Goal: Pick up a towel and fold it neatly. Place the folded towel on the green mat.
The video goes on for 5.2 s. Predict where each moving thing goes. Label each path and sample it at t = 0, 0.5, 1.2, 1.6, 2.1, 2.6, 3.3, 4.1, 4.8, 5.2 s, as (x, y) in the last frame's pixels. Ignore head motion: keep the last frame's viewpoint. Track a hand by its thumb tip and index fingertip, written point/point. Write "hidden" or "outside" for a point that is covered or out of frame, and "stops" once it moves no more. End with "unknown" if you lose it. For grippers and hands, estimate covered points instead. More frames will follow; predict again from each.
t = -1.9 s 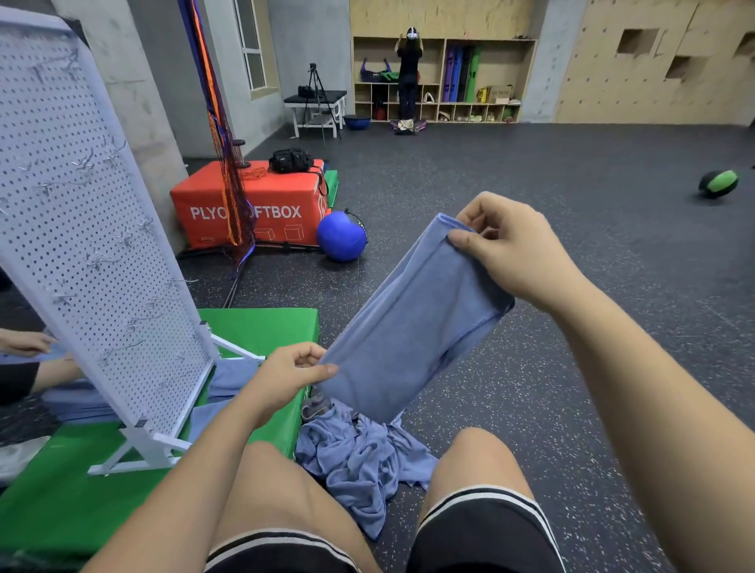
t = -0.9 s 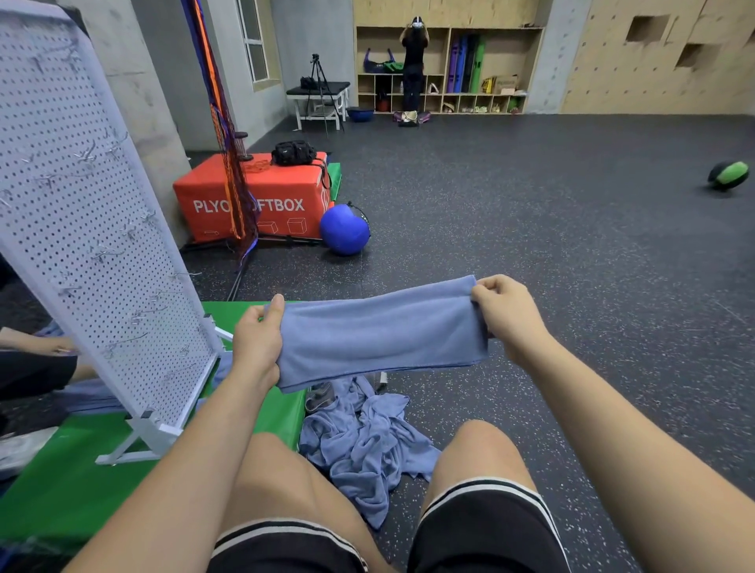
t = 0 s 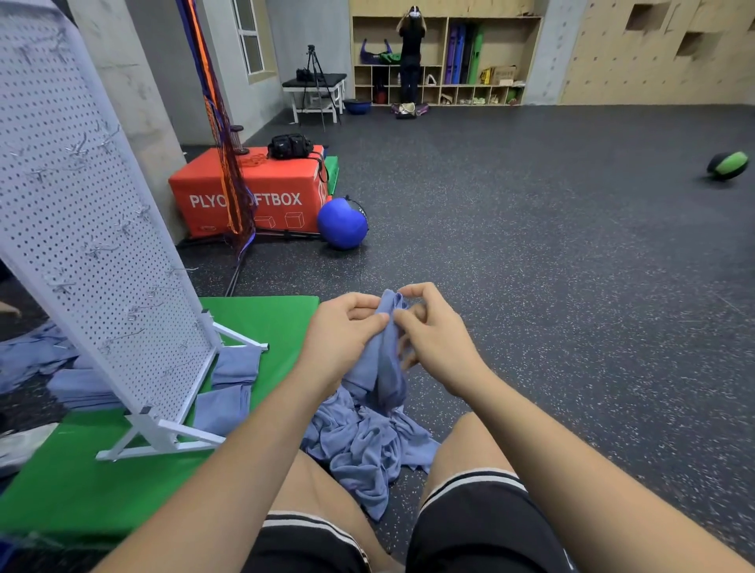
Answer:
blue towel: (381, 358) (387, 346) (343, 323) (285, 336) (245, 366) (236, 353) (241, 354) (240, 361) stops
blue towel with yoga logo: hidden hidden hidden hidden hidden hidden hidden (354, 412) (369, 390) (367, 336)
left hand: (383, 320)/(383, 308) (373, 325)/(392, 294) (312, 310)/(313, 310) (270, 322)/(265, 325) (234, 346)/(227, 357) (229, 331)/(220, 334) (241, 369)/(233, 358) (320, 413)/(325, 405) (361, 390)/(361, 380) (366, 316)/(364, 311)
right hand: (403, 316)/(401, 299) (397, 305)/(397, 290) (358, 283)/(369, 280) (304, 317)/(313, 316) (266, 351)/(272, 350) (261, 348)/(260, 344) (259, 375)/(248, 364) (358, 417)/(362, 412) (374, 375)/(368, 372) (367, 293)/(363, 282)

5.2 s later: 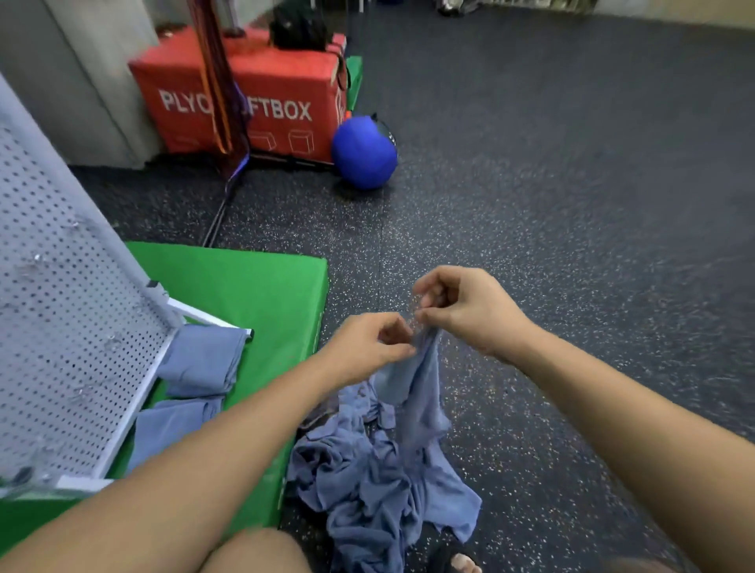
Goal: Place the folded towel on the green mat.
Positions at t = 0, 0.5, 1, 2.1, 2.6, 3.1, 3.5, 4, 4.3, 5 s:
blue towel with yoga logo: (415, 402) (442, 471) hidden hidden hidden outside outside outside outside hidden
left hand: (412, 354)/(409, 344) (456, 257)/(460, 249) unknown
right hand: (423, 320)/(417, 298) (562, 221)/(520, 205) unknown

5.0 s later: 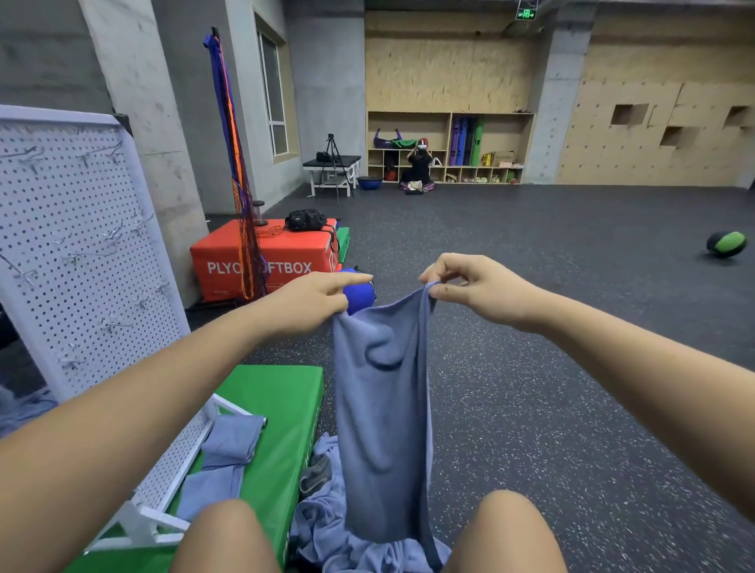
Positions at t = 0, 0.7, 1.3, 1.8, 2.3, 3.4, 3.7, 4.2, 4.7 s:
blue towel with yoga logo: (383, 419) (373, 432) (388, 427) (379, 422) (370, 409) (395, 432) (401, 425) (398, 378) (400, 390)
left hand: (337, 301)/(375, 277) (366, 302)/(368, 297) (375, 297)/(373, 292) (366, 302)/(369, 287) (329, 288)/(338, 280) (374, 353)/(369, 335) (383, 405)/(367, 391) (372, 382)/(377, 368) (386, 400)/(371, 396)
right hand: (432, 292)/(436, 291) (373, 308)/(384, 309) (371, 307)/(392, 307) (375, 299)/(403, 296) (417, 296)/(438, 292) (385, 295)/(395, 290) (381, 289)/(391, 283) (392, 255)/(402, 252) (392, 269)/(402, 266)

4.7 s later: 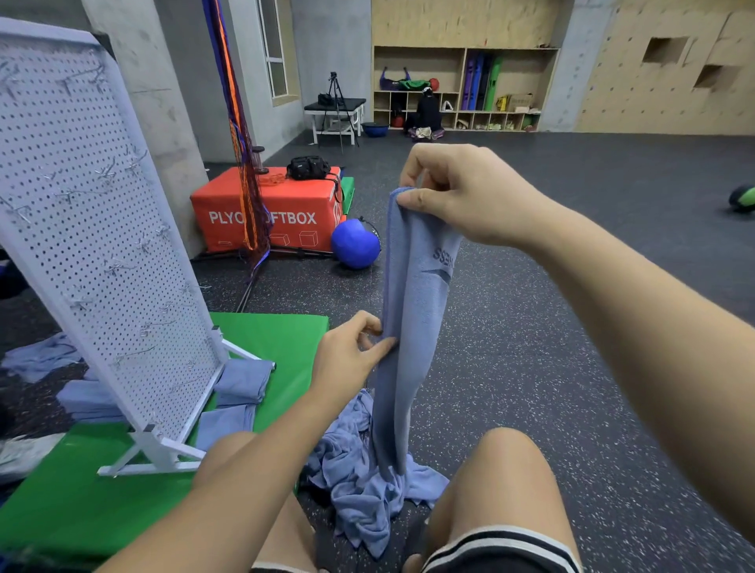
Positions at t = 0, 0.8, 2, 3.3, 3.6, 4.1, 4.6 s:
blue towel with yoga logo: (409, 328) (429, 327) (383, 454) (397, 439) (405, 408) (398, 386) (392, 381)
left hand: (394, 340)/(379, 336) (381, 370)/(364, 379) (385, 393)/(384, 399) (383, 417)/(381, 412) (377, 419)/(373, 420) (331, 395)/(327, 396) (308, 375)/(302, 376)
right hand: (405, 199)/(416, 195) (453, 186)/(462, 182) (389, 409)/(378, 387) (411, 385)/(403, 387) (435, 354)/(428, 359) (464, 344)/(455, 347) (472, 344)/(463, 345)

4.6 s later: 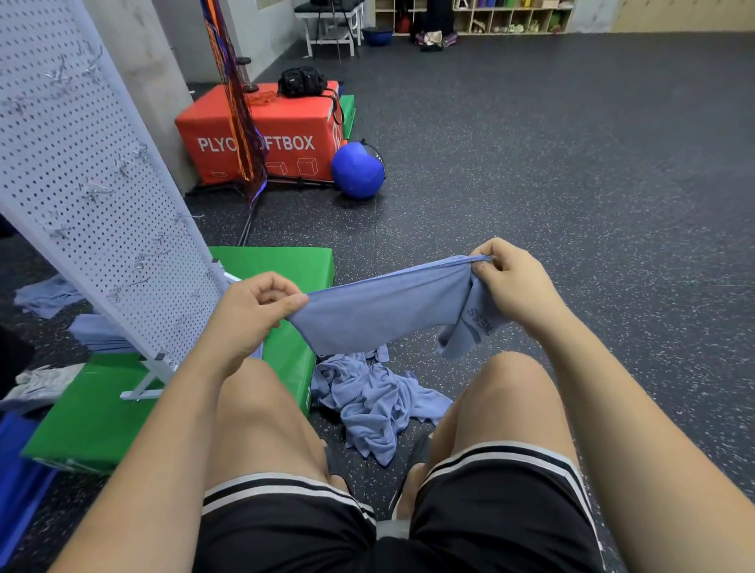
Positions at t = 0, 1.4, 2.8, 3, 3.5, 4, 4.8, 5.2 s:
blue towel with yoga logo: (395, 305) (382, 367) (382, 364) (393, 359) (404, 348) (413, 355) (377, 324) (372, 348)
left hand: (306, 300)/(299, 301) (336, 297)/(326, 301) (386, 317)/(386, 308) (388, 312)/(389, 299) (376, 337)/(372, 328) (394, 327)/(378, 312) (353, 282)/(347, 270) (388, 283)/(378, 268)
right hand: (483, 265)/(474, 266) (462, 274)/(457, 264) (398, 318)/(402, 299) (397, 310)/(396, 306) (409, 289)/(423, 296) (404, 287)/(423, 291) (427, 287)/(435, 282) (373, 294)/(386, 284)

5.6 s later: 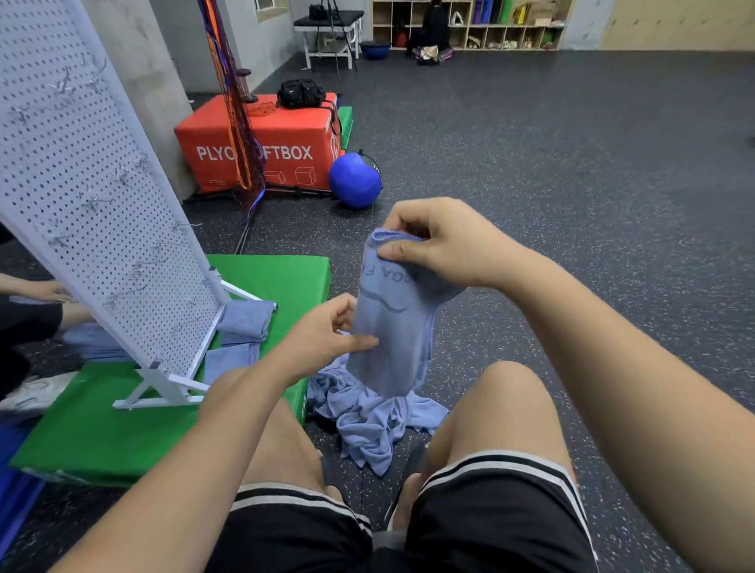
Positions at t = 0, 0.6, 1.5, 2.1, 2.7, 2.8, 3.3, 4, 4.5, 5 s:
blue towel with yoga logo: (394, 317) (414, 259) (387, 316) (406, 290) (408, 290) (408, 293) (381, 303) (379, 282) (397, 343) (392, 327)
left hand: (377, 345)/(368, 319) (332, 326)/(332, 315) (372, 276)/(364, 239) (337, 295)/(346, 284) (364, 262)/(364, 246) (387, 281)/(382, 268) (306, 254)/(297, 260) (284, 240)/(280, 250) (375, 288)/(367, 295) (402, 294)/(386, 297)
right hand: (385, 251)/(396, 247) (457, 174)/(468, 177) (389, 269)/(379, 240) (406, 250)/(409, 250) (402, 250)/(407, 248) (400, 253)/(403, 251) (446, 248)/(445, 234) (470, 238)/(481, 214) (412, 280)/(426, 264) (413, 282)/(403, 270)

